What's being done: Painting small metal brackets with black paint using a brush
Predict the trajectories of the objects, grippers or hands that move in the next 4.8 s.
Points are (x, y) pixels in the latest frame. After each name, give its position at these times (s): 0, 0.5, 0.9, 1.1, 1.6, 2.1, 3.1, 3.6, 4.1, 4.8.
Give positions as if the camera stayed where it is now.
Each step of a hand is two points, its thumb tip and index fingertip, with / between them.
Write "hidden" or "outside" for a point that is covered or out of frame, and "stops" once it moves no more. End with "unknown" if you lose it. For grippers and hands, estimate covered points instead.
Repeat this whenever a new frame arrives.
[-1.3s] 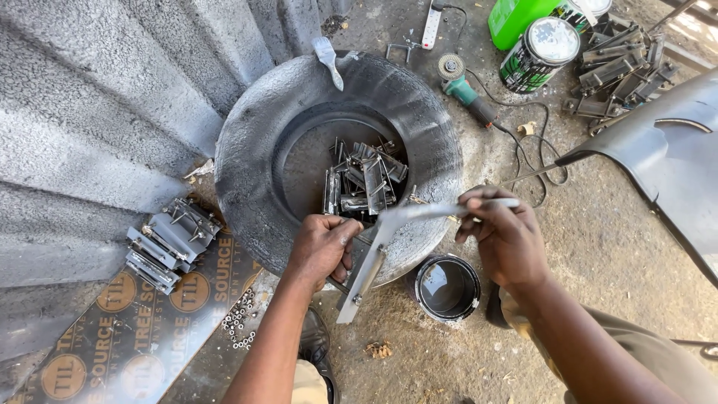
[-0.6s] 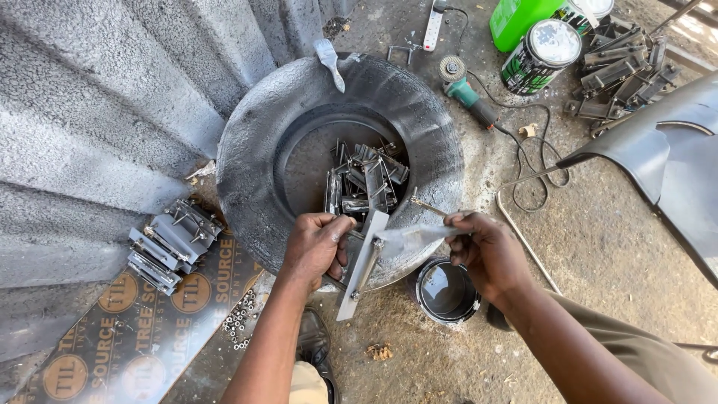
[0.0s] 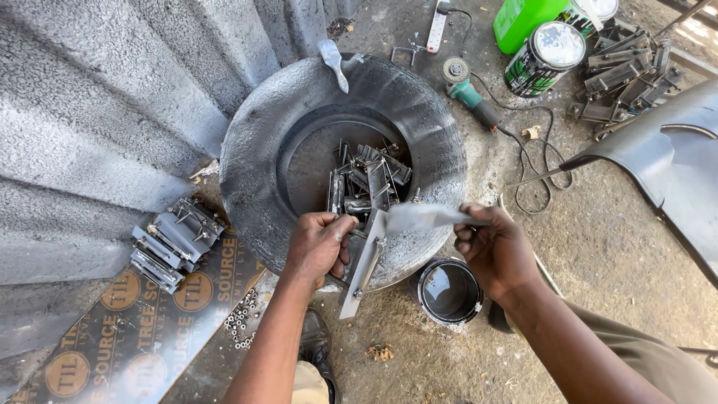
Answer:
grey metal angle bracket with bolts: (362, 265) (365, 267) (363, 267) (363, 261) (366, 241) (360, 234) (312, 247) (199, 275) (230, 282) (330, 230)
paintbrush coated in grey paint: (435, 217) (441, 205) (460, 201) (494, 209) (473, 285) (471, 285) (436, 305) (436, 305) (436, 305) hidden
metal clamp strip with two long bolts: (418, 199) (418, 199) (418, 199) (418, 199) (418, 199) (418, 199) (418, 199) (418, 199) (418, 199) (414, 224)
left hand: (354, 221)/(348, 243) (356, 223)/(349, 245) (354, 222)/(350, 244) (355, 226)/(351, 249) (346, 225)/(343, 247) (339, 219)/(338, 239) (288, 218)/(287, 236) (163, 252)/(187, 262) (191, 254)/(211, 266) (300, 200)/(311, 205)
right hand: (473, 212)/(464, 209) (485, 202)/(472, 203) (501, 198)/(488, 202) (525, 208)/(511, 216) (487, 293)/(488, 301) (483, 299)/(492, 318) (338, 287)/(340, 290) (299, 311)/(312, 300) (416, 214)/(422, 198) (421, 243)/(412, 230)

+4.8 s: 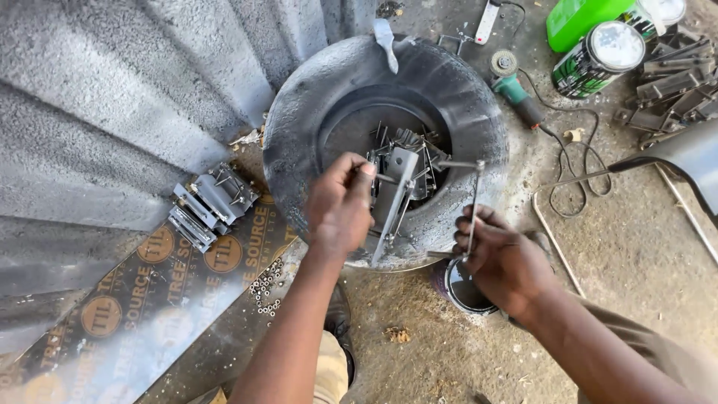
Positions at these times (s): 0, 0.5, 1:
grey metal angle bracket with bolts: (393, 200) (461, 179) (466, 190)
metal clamp strip with two long bolts: (475, 204) (478, 185) (476, 205)
left hand: (368, 167)/(377, 174) (439, 151)/(445, 160) (446, 151)/(451, 163)
right hand: (478, 224)/(469, 211) (491, 183)/(469, 179) (470, 190)/(457, 187)

